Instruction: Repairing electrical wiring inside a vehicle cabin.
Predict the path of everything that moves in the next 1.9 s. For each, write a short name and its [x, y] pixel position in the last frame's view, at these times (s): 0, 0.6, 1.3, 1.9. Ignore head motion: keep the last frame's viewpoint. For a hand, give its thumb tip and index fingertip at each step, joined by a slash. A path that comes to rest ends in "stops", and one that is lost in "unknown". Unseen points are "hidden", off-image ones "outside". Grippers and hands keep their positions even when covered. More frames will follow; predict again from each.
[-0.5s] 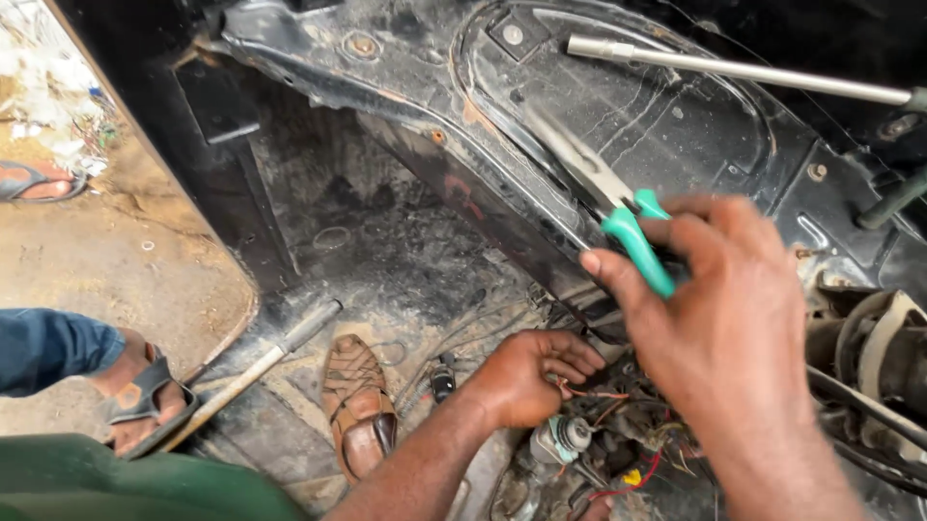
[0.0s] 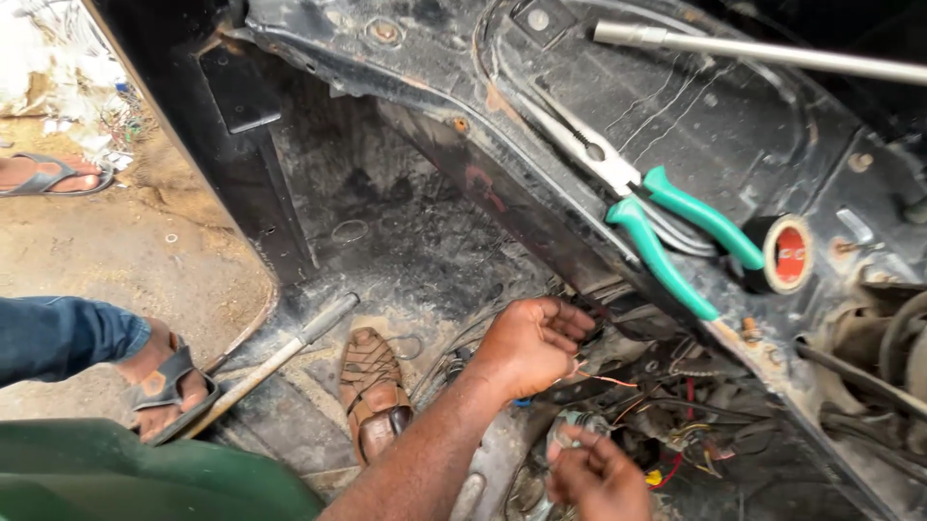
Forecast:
red-orange wire: [603, 379] [595, 384] [564, 372] [558, 364]
white wire: hidden [531, 414] [547, 401] [557, 400]
left hand: [571, 369]/[589, 332] [571, 376]/[565, 338] [549, 359]/[563, 344] [549, 403]/[562, 356]
right hand: [559, 445]/[561, 431] [554, 428]/[553, 416] [578, 412]/[581, 399] [574, 401]/[571, 391]

